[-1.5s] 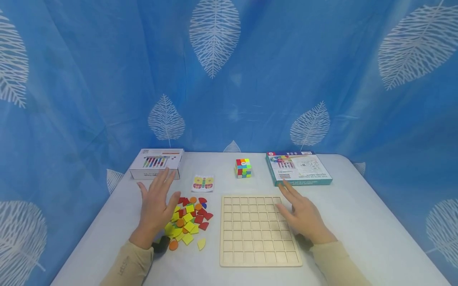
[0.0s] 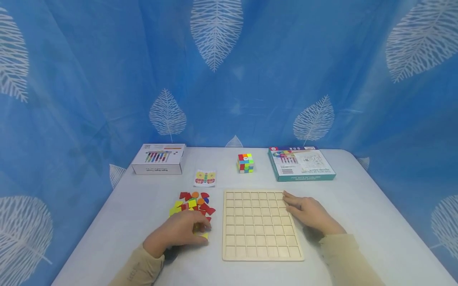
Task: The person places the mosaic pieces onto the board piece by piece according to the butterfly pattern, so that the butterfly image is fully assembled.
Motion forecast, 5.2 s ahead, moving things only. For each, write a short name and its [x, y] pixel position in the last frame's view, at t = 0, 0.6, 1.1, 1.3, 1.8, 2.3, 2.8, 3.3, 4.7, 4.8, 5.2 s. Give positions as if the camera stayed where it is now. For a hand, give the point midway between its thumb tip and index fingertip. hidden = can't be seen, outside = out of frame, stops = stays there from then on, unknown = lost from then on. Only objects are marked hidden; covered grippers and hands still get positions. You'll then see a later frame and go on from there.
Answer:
yellow quarter-circle mosaic piece: [205, 236] [205, 236] [207, 236] [208, 235] [208, 230] [210, 228] [213, 226] [222, 214] [230, 202] stops
left hand: [210, 239] [208, 237] [210, 240] [210, 238] [209, 233] [212, 233] [215, 231] [225, 217] [231, 205] stops

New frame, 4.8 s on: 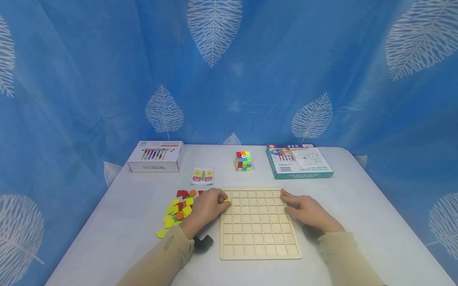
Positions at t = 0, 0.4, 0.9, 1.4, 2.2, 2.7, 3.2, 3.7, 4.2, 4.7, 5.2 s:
yellow square mosaic piece: [190, 201] [190, 201] [190, 201] [190, 201] [191, 202] [193, 200] [196, 197] [219, 204] [230, 204] [237, 202] [237, 202]
left hand: [229, 204] [229, 205] [228, 204] [190, 194] [193, 205] [193, 205] [197, 203] [219, 209] [231, 209] [238, 207] [238, 207]

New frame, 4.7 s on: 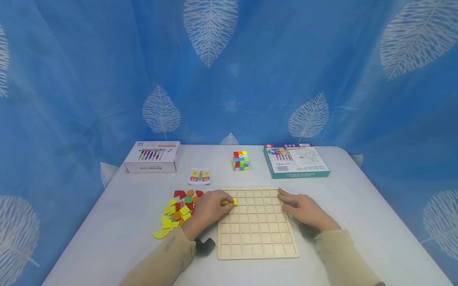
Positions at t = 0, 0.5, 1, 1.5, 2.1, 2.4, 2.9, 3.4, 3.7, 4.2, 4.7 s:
yellow quarter-circle mosaic piece: [159, 234] [159, 234] [159, 234] [159, 234] [159, 234] [158, 234] [157, 232] [152, 228] [152, 227] stops
left hand: [235, 206] [236, 206] [236, 210] [236, 211] [220, 204] [180, 214] [162, 236] [156, 227] [155, 230] [158, 229] [159, 228]

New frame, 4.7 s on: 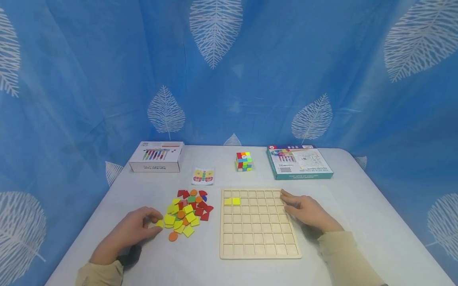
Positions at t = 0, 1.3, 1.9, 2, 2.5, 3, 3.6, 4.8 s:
yellow quarter-circle mosaic piece: [160, 224] [159, 223] [160, 219] [160, 217] [179, 214] [224, 208] [246, 201] [246, 201]
left hand: [163, 227] [162, 225] [161, 222] [160, 221] [181, 216] [225, 210] [248, 203] [243, 210]

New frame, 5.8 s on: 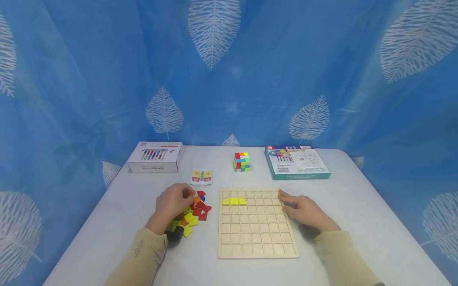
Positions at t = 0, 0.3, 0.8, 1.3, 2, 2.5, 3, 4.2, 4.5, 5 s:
orange round mosaic piece: [197, 199] [198, 199] [198, 199] [199, 200] [212, 199] [234, 201] [251, 200] stops
left hand: [196, 198] [199, 200] [199, 203] [200, 204] [214, 202] [235, 204] [253, 203] [255, 205] [242, 204] [190, 202]

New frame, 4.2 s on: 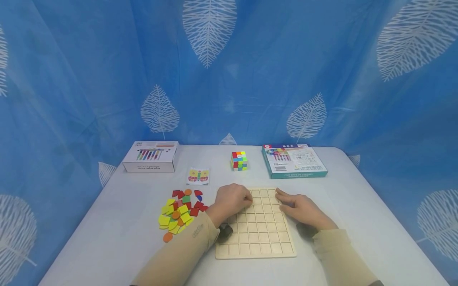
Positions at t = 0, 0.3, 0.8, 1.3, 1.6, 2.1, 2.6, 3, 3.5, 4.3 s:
left hand: [253, 205] [239, 203] [187, 203] [167, 204] [164, 204] [170, 207] [170, 204] [170, 205] [169, 202] [170, 206]

